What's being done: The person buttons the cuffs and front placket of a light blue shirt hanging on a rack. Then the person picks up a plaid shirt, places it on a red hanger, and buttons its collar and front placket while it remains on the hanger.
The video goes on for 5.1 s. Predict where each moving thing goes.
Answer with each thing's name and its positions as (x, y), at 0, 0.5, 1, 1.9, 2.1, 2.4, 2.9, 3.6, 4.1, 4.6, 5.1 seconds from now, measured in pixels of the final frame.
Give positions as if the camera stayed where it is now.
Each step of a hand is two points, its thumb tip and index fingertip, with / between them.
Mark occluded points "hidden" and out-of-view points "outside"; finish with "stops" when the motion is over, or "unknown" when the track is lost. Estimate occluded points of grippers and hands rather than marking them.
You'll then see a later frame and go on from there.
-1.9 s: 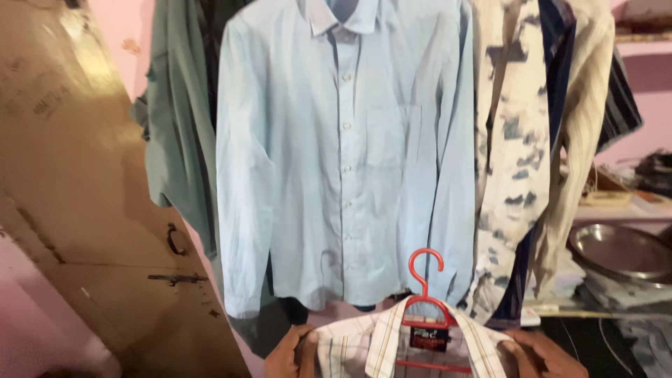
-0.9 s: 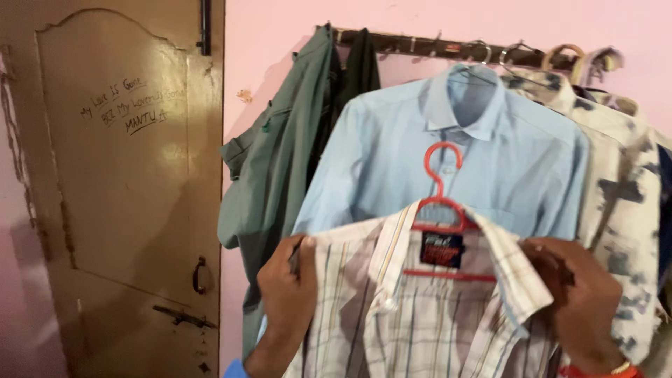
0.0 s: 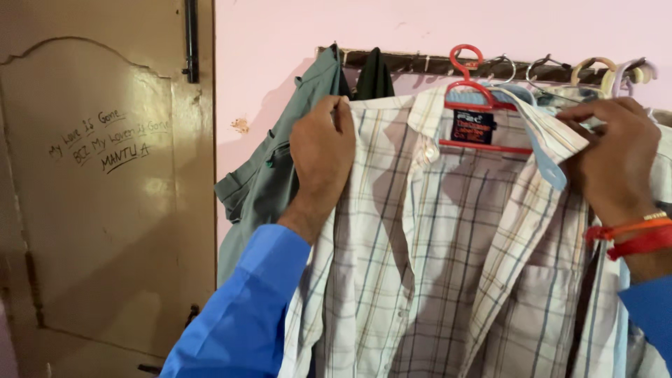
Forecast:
white plaid shirt: (452, 247) (445, 241) (440, 253) (446, 254) (444, 252) (444, 251) (442, 250) (432, 237) (437, 239) stops
red plastic hanger: (467, 87) (461, 87) (455, 97) stops
left hand: (345, 100)/(342, 106) (342, 104)/(338, 113) (349, 136)/(342, 121) (410, 186)/(427, 169) (420, 183)/(427, 171) (427, 162)/(426, 161) (436, 155)/(435, 158) (437, 144)/(436, 150) (439, 143)/(441, 151) (441, 144)/(438, 143) (444, 156)/(441, 140)
right hand: (566, 134)/(567, 115) (550, 125)/(549, 119) (565, 159)/(560, 148) (502, 198)/(508, 184) (489, 192)/(494, 182) (491, 175)/(487, 184) (496, 172)/(492, 186) (456, 154)/(454, 158) (454, 152)/(450, 156) (459, 152)/(456, 158) (469, 154)/(468, 164)

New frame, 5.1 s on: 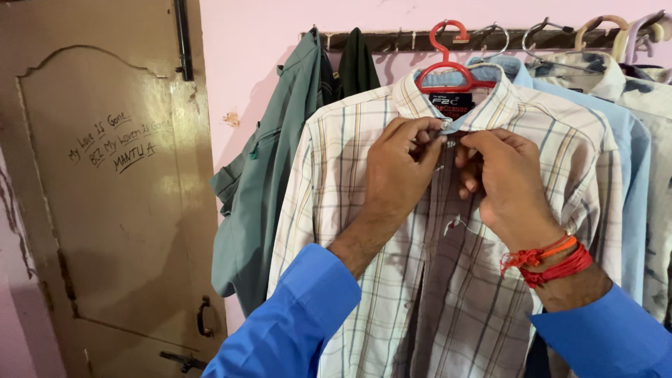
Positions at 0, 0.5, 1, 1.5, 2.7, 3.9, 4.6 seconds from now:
white plaid shirt: (441, 236) (437, 235) (438, 239) (441, 241) (444, 246) (446, 256) (441, 256)
left hand: (441, 141)/(437, 123) (438, 142)/(434, 127) (443, 142)/(437, 129) (448, 150)/(440, 130) (448, 141)/(443, 133) (446, 143)/(441, 142) (440, 159)/(438, 150)
right hand: (471, 136)/(469, 148) (459, 138)/(458, 151) (459, 143)/(460, 139) (470, 142)/(459, 132) (460, 147)/(462, 138) (454, 162)/(457, 145) (459, 160)/(454, 148)

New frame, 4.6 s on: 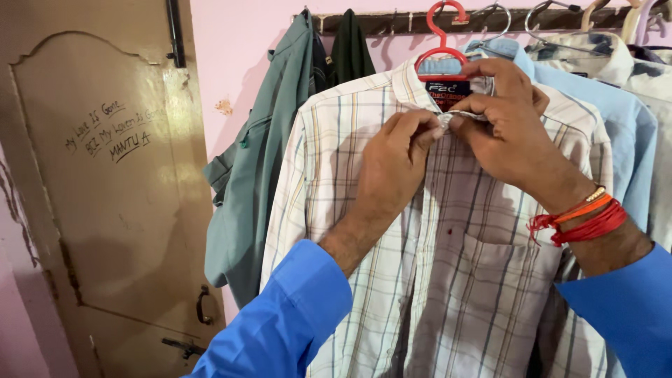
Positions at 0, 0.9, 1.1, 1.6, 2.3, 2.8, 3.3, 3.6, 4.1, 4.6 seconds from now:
white plaid shirt: (436, 226) (435, 230) (438, 233) (438, 238) (441, 248) (441, 242) (439, 239) (438, 235) (441, 237) (445, 237)
left hand: (435, 130)/(433, 121) (443, 143)/(436, 133) (445, 145)/(436, 135) (435, 156)/(433, 143) (422, 207)/(419, 196) (432, 191)/(425, 188) (432, 192)/(430, 194) (431, 192)/(430, 195) (429, 195)/(428, 196) (429, 198)/(428, 198)
right hand: (454, 130)/(449, 119) (456, 134)/(454, 130) (461, 132)/(455, 130) (461, 147)/(466, 120) (456, 226)/(456, 219) (424, 225)/(462, 194) (439, 224)/(462, 187) (471, 222)/(459, 186) (447, 219)/(463, 195) (461, 222)/(462, 198)

